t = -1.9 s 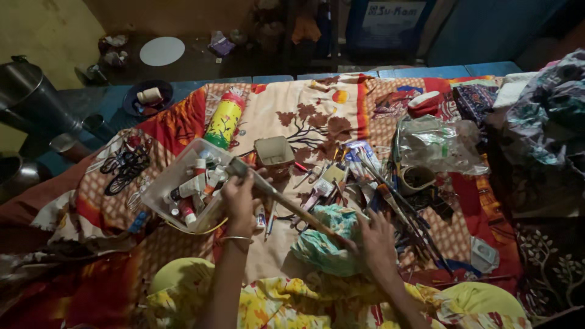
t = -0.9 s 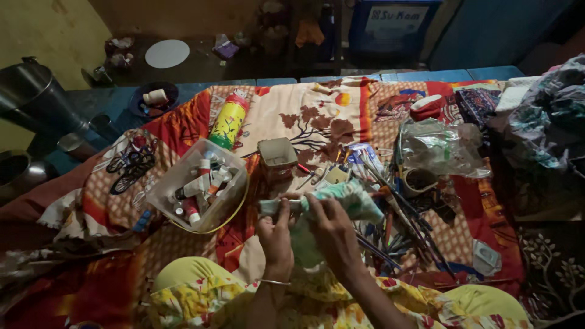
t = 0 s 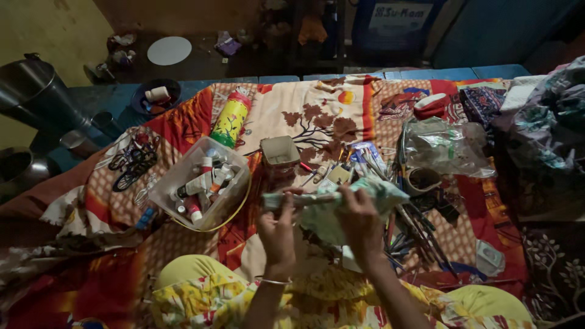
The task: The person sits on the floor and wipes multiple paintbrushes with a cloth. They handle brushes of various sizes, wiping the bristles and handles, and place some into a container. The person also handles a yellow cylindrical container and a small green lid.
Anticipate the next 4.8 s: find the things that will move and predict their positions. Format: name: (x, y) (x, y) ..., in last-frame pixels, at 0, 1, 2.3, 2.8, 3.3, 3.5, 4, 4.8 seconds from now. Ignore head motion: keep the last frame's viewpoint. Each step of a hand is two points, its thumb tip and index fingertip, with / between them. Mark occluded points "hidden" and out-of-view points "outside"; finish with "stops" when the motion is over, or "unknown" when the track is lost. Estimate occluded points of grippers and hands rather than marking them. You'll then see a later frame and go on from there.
large wooden-handled paintbrush: (313, 198) (323, 205) (330, 199) (330, 202) (327, 212) (323, 221) (330, 215) (330, 216)
turquoise patterned cloth: (343, 210) (359, 211) (330, 221) (349, 205) (362, 207) (364, 220) (356, 217) (340, 229)
left hand: (288, 196)/(294, 192) (289, 234)/(296, 217) (304, 228)/(309, 212) (299, 225)/(308, 214) (294, 234)/(306, 228) (312, 244)/(305, 225) (308, 247)/(305, 240) (314, 244)/(309, 234)
right hand: (342, 204)/(341, 190) (370, 195)/(389, 181) (344, 218)/(338, 193) (347, 206)/(342, 186) (377, 199)/(372, 175) (370, 205)/(363, 183) (377, 202)/(384, 184) (355, 214)/(354, 193)

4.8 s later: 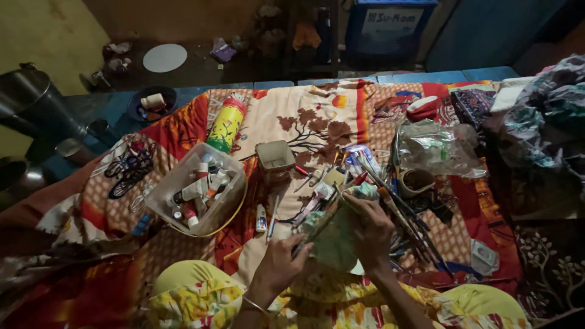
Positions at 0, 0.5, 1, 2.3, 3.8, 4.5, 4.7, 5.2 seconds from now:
large wooden-handled paintbrush: (326, 218) (322, 211) (327, 217) (289, 200) (301, 203) (301, 200) (297, 200) (294, 197)
turquoise patterned cloth: (336, 230) (325, 242) (349, 220) (332, 242) (314, 216) (313, 226) (307, 253) (311, 252)
left hand: (311, 245)/(306, 236) (304, 242)/(300, 229) (299, 251)/(302, 228) (280, 200)/(280, 190) (303, 204)/(305, 190) (304, 205)/(303, 184) (299, 202)/(297, 182) (294, 195)/(298, 183)
right hand: (351, 215)/(349, 194) (339, 223)/(332, 206) (376, 193)/(377, 181) (358, 205)/(347, 214) (322, 209)/(317, 192) (315, 222)/(313, 208) (307, 234)/(304, 221) (308, 224)/(309, 215)

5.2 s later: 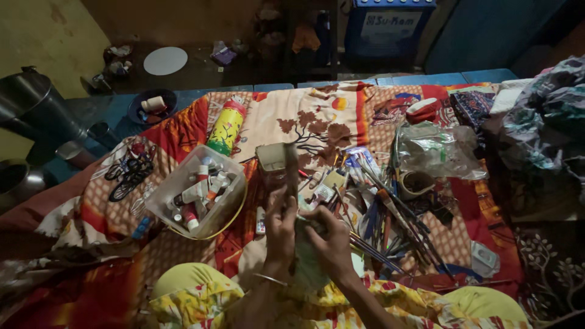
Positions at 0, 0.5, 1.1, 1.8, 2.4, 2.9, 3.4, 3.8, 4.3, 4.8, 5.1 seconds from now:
large wooden-handled paintbrush: (292, 201) (284, 186) (273, 196) (262, 195) (268, 203) (264, 206) (268, 207) (268, 204) (261, 194) (238, 134) (243, 117)
turquoise patterned cloth: (309, 256) (301, 278) (318, 213) (293, 261) (294, 286) (294, 280) (301, 284) (305, 278) (325, 285) (307, 233) (296, 249)
left hand: (292, 199)/(296, 187) (280, 181)/(284, 171) (255, 180)/(261, 170) (257, 184)/(263, 184) (242, 177)/(263, 194) (244, 177)/(255, 199) (244, 172)/(254, 197) (246, 173)/(256, 195) (225, 164)/(240, 176) (231, 120)/(238, 119) (252, 113)/(247, 106)
right hand: (306, 227)/(307, 218) (303, 250)/(303, 240) (339, 213)/(338, 207) (298, 237)/(299, 226) (291, 250)/(297, 231) (290, 244)/(296, 229) (289, 248)/(294, 234) (295, 241)/(305, 234) (319, 244)/(318, 244) (331, 216)/(335, 200) (303, 234)/(302, 227)

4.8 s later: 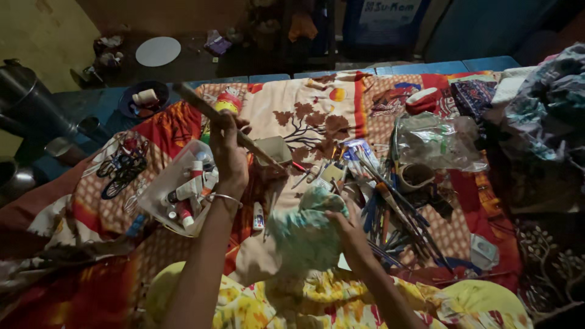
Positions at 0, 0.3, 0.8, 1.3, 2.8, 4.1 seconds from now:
large wooden-handled paintbrush: (233, 131) (237, 112) (244, 120) (245, 123) (253, 128) (253, 128)
turquoise patterned cloth: (306, 230) (296, 246) (287, 248) (287, 248) (280, 233) (283, 239)
small square plastic container: (272, 155) (272, 155) (272, 155) (272, 155) (284, 163) (278, 160)
left hand: (226, 115)/(233, 114) (248, 107)/(242, 100) (257, 118)/(253, 115) (257, 126)/(252, 121) (264, 161)/(260, 147) (266, 164)/(251, 150)
right hand: (331, 213)/(336, 196) (303, 231)/(301, 223) (292, 239)/(293, 227) (289, 245)/(293, 235) (288, 241)/(293, 215) (301, 251)/(298, 235)

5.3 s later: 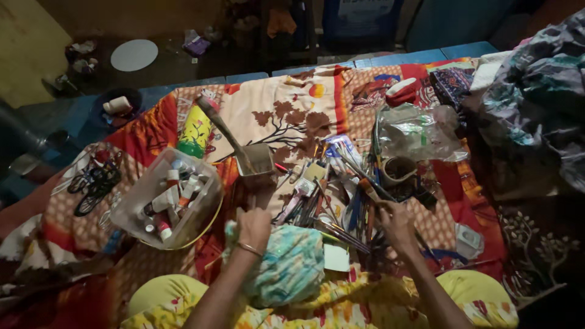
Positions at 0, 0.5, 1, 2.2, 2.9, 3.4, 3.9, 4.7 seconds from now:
turquoise patterned cloth: (285, 263) (296, 273) (286, 272) (286, 272) (286, 272) (281, 275) (267, 271) (264, 266)
blue-handled flat paintbrush: hidden hidden hidden hidden hidden hidden (390, 200) (310, 190)
orange-bristled flat paintbrush: (381, 205) (377, 215) (368, 214) hidden hidden hidden hidden hidden
pile of thin paintbrushes: (343, 203) (343, 203) (342, 208) (338, 198) (346, 202) (352, 212) (349, 217) (349, 217)
left hand: (264, 219)/(265, 225) (294, 273)/(290, 261) (288, 239)/(280, 235) (264, 214)/(266, 209) (281, 225)/(280, 217) (291, 246)/(294, 240) (276, 246)/(279, 245) (285, 203)/(261, 174)
right hand: (382, 209)/(380, 202) (375, 220)/(378, 207) (367, 221)/(370, 213) (334, 233)/(327, 210) (350, 237)/(350, 221) (396, 216)/(410, 198) (388, 205)/(394, 189) (344, 197)/(341, 188)

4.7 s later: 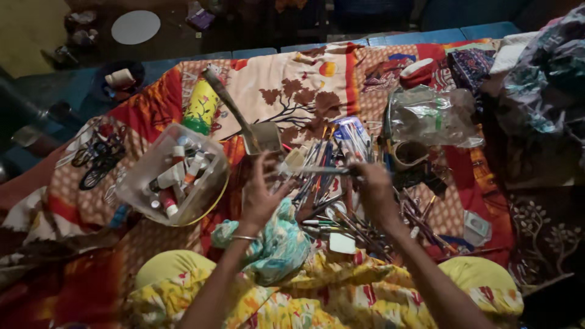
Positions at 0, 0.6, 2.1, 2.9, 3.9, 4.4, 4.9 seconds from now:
turquoise patterned cloth: (272, 245) (256, 245) (289, 216) (288, 242) (289, 208) (292, 219) (304, 215)
blue-handled flat paintbrush: (320, 170) (231, 185) (271, 191) (241, 181) (293, 216) (279, 212) (252, 217)
left hand: (294, 183)/(271, 153) (196, 184)/(203, 177) (274, 194)/(275, 186) (249, 169)/(261, 168) (296, 222)/(289, 218) (297, 213)/(288, 219) (261, 174)/(270, 189)
right hand: (355, 178)/(352, 169) (276, 241)/(282, 231) (286, 211)/(291, 198) (289, 226)/(292, 220) (306, 187)/(309, 181) (310, 189)/(301, 192) (325, 185)/(321, 196)

